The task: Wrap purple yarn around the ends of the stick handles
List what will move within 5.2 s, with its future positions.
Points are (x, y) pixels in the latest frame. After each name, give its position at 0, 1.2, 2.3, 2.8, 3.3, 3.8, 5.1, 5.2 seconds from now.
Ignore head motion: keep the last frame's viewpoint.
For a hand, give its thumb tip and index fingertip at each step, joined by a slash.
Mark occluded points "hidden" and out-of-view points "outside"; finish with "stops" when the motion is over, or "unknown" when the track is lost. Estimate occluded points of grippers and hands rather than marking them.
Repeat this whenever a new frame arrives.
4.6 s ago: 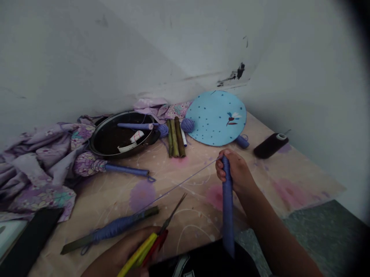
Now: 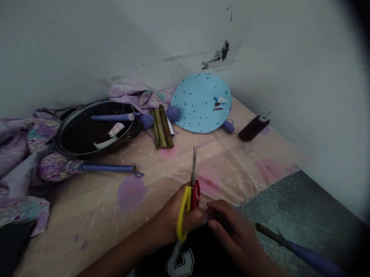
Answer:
red and yellow scissors: hidden (210, 177) (203, 174) (203, 173) (192, 163) (179, 122) (171, 119) (171, 119)
bare bamboo stick: (166, 127) (166, 127) (165, 126) (145, 127) (101, 140) (121, 152) (151, 158) (154, 162)
purple yarn ball: (173, 113) (173, 113) (173, 113) (173, 113) (173, 113) (173, 113) (197, 122) (201, 125)
right hand: (210, 222)/(206, 208) (193, 178)/(195, 173) (193, 174)/(190, 177) (192, 175)/(190, 179) (182, 166)/(192, 167) (177, 130)/(179, 128) (194, 128)/(196, 120) (196, 128)/(197, 121)

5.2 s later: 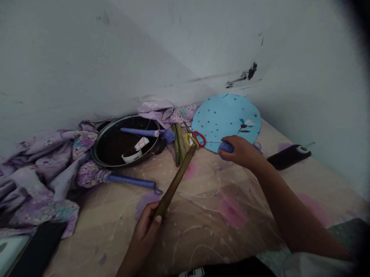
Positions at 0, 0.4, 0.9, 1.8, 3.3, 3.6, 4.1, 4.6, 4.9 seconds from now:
bare bamboo stick: (176, 182) (181, 186) (186, 180) (184, 181) (187, 179) (189, 186) (188, 190) (183, 193) (178, 195)
purple yarn ball: (227, 148) (250, 157) (203, 210) (171, 243) (162, 249) stops
left hand: (160, 213)/(162, 206) (159, 217)/(161, 203) (164, 205)/(165, 200) (171, 216)/(169, 223) (157, 191)/(162, 195) (151, 192)/(157, 197) (154, 189)/(154, 197) (156, 193)/(156, 199) (156, 198)/(156, 196)
right hand: (220, 150)/(221, 142) (249, 149)/(237, 145) (211, 203)/(196, 187) (170, 261)/(158, 260) (177, 192)/(175, 184) (174, 192)/(178, 184) (176, 196)/(178, 186) unknown

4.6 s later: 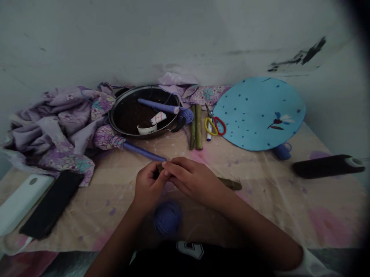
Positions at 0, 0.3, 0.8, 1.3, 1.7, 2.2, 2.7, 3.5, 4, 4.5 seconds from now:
bare bamboo stick: (199, 175) (196, 176) (200, 198) (201, 203) (202, 203) (205, 205) (191, 190) (201, 215) stops
left hand: (171, 169)/(168, 174) (171, 173)/(169, 172) (170, 170)/(171, 169) (174, 170)/(170, 178) (175, 171)/(170, 179) (178, 180)/(178, 171) (174, 170)/(171, 169) (171, 179)/(175, 168) (167, 192)/(178, 167) (176, 194)/(179, 174)

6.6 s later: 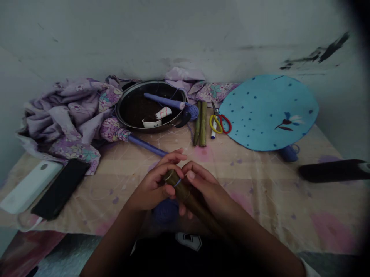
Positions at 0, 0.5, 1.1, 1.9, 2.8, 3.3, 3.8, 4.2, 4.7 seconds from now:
bare bamboo stick: (199, 209) (200, 210) (196, 192) (209, 215) (211, 215) (205, 217) (208, 216) stops
left hand: (175, 195)/(184, 180) (178, 191)/(188, 177) (185, 179)/(185, 171) (186, 177)/(180, 182) (185, 178)/(181, 186) (189, 179)/(181, 186) (184, 177)/(182, 191) (181, 179)/(182, 189) (185, 186)/(189, 195)
right hand: (184, 175)/(177, 176) (181, 196)/(178, 176) (181, 190)/(183, 172) (200, 178)/(191, 173) (203, 173)/(189, 180) (195, 180)/(187, 179) (201, 187)/(192, 178) (194, 177)/(187, 175) (195, 172)/(187, 174)

